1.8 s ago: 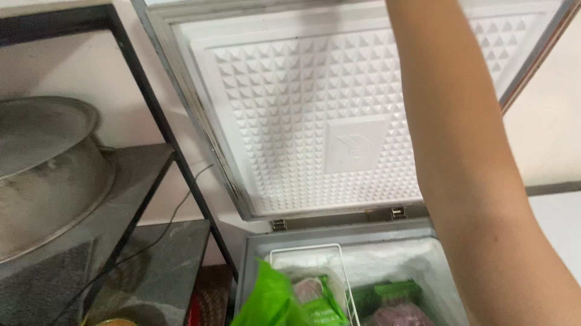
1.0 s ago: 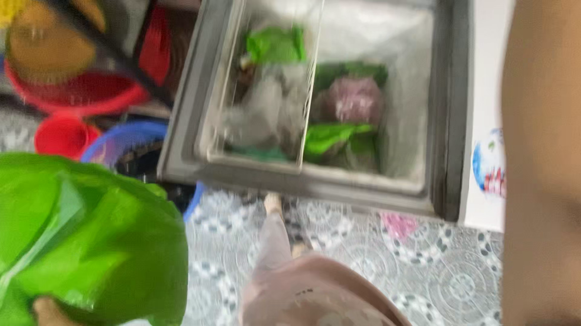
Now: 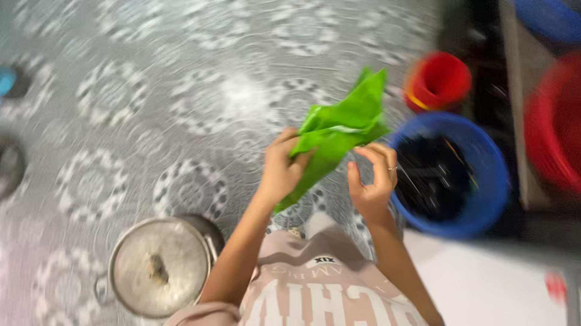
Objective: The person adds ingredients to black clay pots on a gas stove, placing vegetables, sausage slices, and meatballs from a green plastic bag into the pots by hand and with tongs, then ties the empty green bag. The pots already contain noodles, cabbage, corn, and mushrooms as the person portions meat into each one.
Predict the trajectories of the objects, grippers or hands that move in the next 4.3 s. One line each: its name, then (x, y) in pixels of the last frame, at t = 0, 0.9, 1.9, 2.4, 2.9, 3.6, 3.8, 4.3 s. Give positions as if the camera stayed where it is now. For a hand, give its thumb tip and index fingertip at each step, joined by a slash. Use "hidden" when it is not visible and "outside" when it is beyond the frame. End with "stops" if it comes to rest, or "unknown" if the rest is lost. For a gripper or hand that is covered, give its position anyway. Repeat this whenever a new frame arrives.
fuller green bag of meat rolls: (334, 134) outside outside outside outside outside outside outside
left hand: (311, 152)/(313, 144) outside outside outside outside outside outside outside
right hand: (354, 163)/(363, 150) outside outside outside outside outside outside outside

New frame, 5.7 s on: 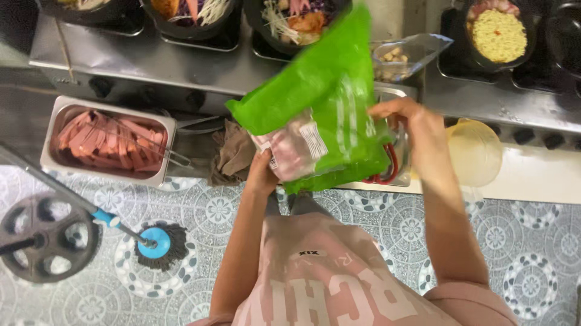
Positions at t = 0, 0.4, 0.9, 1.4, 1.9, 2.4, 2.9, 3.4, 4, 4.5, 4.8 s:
fuller green bag of meat rolls: (309, 109) (292, 133) (310, 134) (275, 140) (270, 145) (269, 157) (288, 152) (299, 154) (292, 153) (275, 150) (275, 160)
pink and white meat roll: hidden hidden hidden (334, 23) (278, 19) stops
pink and white meat roll: hidden hidden hidden hidden hidden hidden hidden hidden hidden (334, 117) (315, 22)
left hand: (266, 148)/(279, 132) (257, 162)/(257, 143) (262, 159)/(260, 148) (240, 171)/(247, 159) (236, 173)/(244, 162) (236, 173)/(251, 161) (251, 177)/(253, 163) (268, 182)/(262, 166) (263, 173)/(262, 160) (247, 173)/(246, 164) (245, 179)/(248, 171)
right hand: (410, 110)/(378, 110) (359, 138)/(349, 134) (319, 146)/(304, 130) (309, 5)/outside outside/(302, 1) (311, 136)/(308, 132) (327, 157)/(321, 154) (294, 142)/(289, 129) (303, 158)/(300, 147) (350, 115)/(348, 109) (326, 29)/(324, 22)

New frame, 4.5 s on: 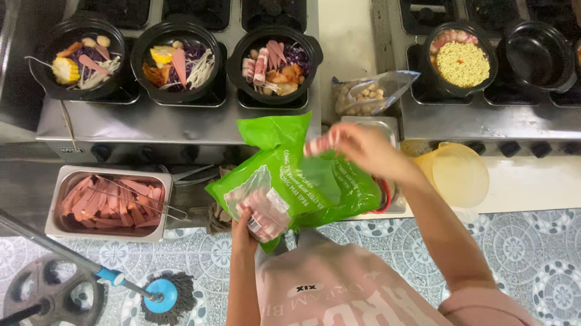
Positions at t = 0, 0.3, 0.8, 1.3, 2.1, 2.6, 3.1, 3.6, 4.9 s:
fuller green bag of meat rolls: (272, 181) (273, 190) (271, 191) (271, 183) (400, 223) (568, 306) (454, 270) (333, 301) (149, 163)
pink and white meat roll: (320, 145) (292, 64) (251, 66) (252, 63) (247, 73) stops
left hand: (248, 207)/(246, 197) (246, 213)/(249, 204) (242, 215)/(249, 205) (240, 207)/(248, 196) (343, 253)/(346, 220) (444, 280)/(429, 247) (392, 241)/(417, 242) (277, 280)/(289, 257) (95, 202)/(112, 186)
right hand: (335, 141)/(332, 136) (303, 69)/(302, 63) (271, 94)/(254, 71) (263, 79)/(256, 59) (420, 256)/(419, 249) outside outside/(536, 309) (326, 312)/(323, 303) (193, 96)/(189, 83)

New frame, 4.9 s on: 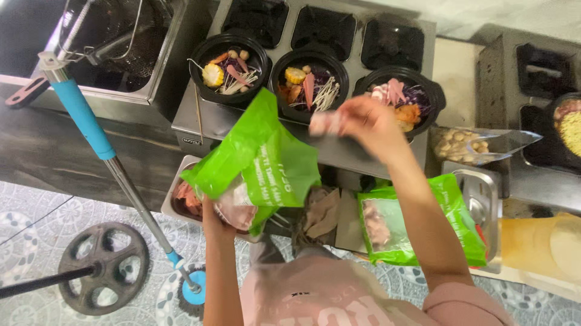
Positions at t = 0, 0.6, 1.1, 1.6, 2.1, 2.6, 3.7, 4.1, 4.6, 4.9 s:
fuller green bag of meat rolls: (256, 168) (246, 168) (269, 197) (230, 164) (228, 177) (309, 223) outside outside outside outside
pink and white meat roll: (327, 123) (325, 74) stops
pink and white meat roll: hidden hidden hidden (274, 89) (253, 69) stops
clear zip bag of meatballs: (472, 145) (472, 145) (472, 145) (472, 145) (472, 145) (472, 145) (477, 150) (460, 156) (472, 149) (477, 146)
left hand: (208, 193)/(219, 180) (198, 178)/(215, 169) (226, 185)/(236, 177) (184, 184)/(203, 175) (180, 191)/(201, 181) (264, 217)/(281, 210) (466, 184)/(480, 153) (446, 198)/(457, 186) (453, 202)/(467, 184) (472, 216)/(477, 200)
right hand: (340, 122)/(339, 109) (320, 110)/(315, 106) (257, 194)/(253, 186) (283, 102)/(294, 86) (266, 101)/(264, 92) (324, 266)/(331, 250) outside outside outside outside

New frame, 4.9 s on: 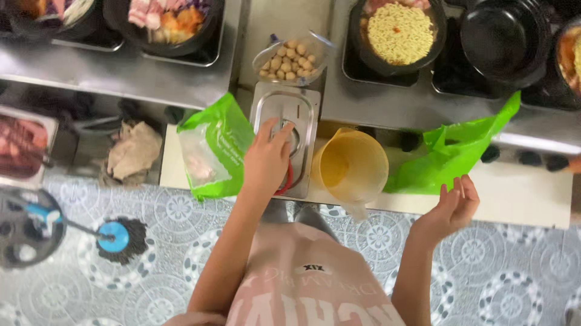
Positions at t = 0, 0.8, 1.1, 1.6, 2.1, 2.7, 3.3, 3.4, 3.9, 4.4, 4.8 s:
nearly empty green meat bag: (216, 149) (227, 148) (229, 155) (231, 161) (223, 168) (233, 167) (237, 167) (234, 165) (224, 151) (231, 158) (234, 154)
left hand: (286, 145)/(289, 126) (233, 197)/(197, 155) (229, 202)/(197, 155) (230, 192)/(202, 153) (207, 170)/(205, 153) (209, 163)/(213, 160) (204, 152)/(211, 147) (201, 152)/(207, 146) (189, 150)/(198, 145) (175, 149)/(206, 141) (189, 148)/(213, 141)
right hand: (456, 192)/(464, 182) (245, 167)/(256, 151) (255, 167)/(255, 165) (224, 155)/(222, 149) (215, 168)/(212, 163) (246, 164)/(243, 157) (248, 167)/(245, 159) (248, 166)/(245, 158) (245, 153)/(243, 147) (205, 168)/(201, 163) (210, 161)/(207, 155)

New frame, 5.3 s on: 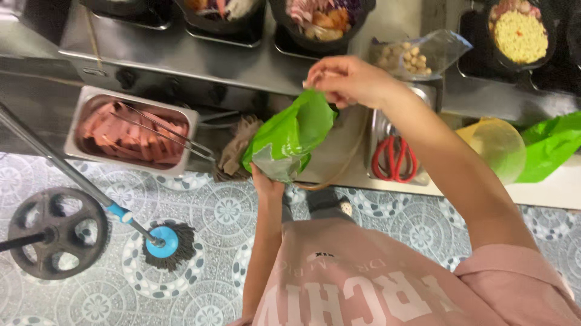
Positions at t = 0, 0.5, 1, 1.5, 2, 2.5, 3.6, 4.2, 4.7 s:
nearly empty green meat bag: (289, 138) (287, 130) (286, 139) (316, 150) (326, 147) (322, 145) (314, 145) (299, 148) (292, 148)
loose pink meat slices: (325, 89) outside outside hidden hidden hidden hidden hidden hidden
small clump of meat scraps: hidden hidden hidden hidden (330, 148) (320, 145) (350, 157) (339, 148) (308, 150)
left hand: (248, 157)/(262, 141) (241, 152)/(255, 139) (242, 159)/(256, 146) (269, 152)/(288, 141) (306, 149)/(297, 151) (314, 170)/(303, 168) (295, 164)/(284, 156) (337, 162)/(323, 155) (314, 154)/(303, 153)
right hand: (316, 85)/(307, 82) outside (309, 84)/(304, 84) (326, 150)/(321, 143) (326, 155)/(320, 152) (317, 156)/(312, 154) (343, 143)/(340, 139) (337, 131)/(343, 128) (313, 137)/(312, 142)

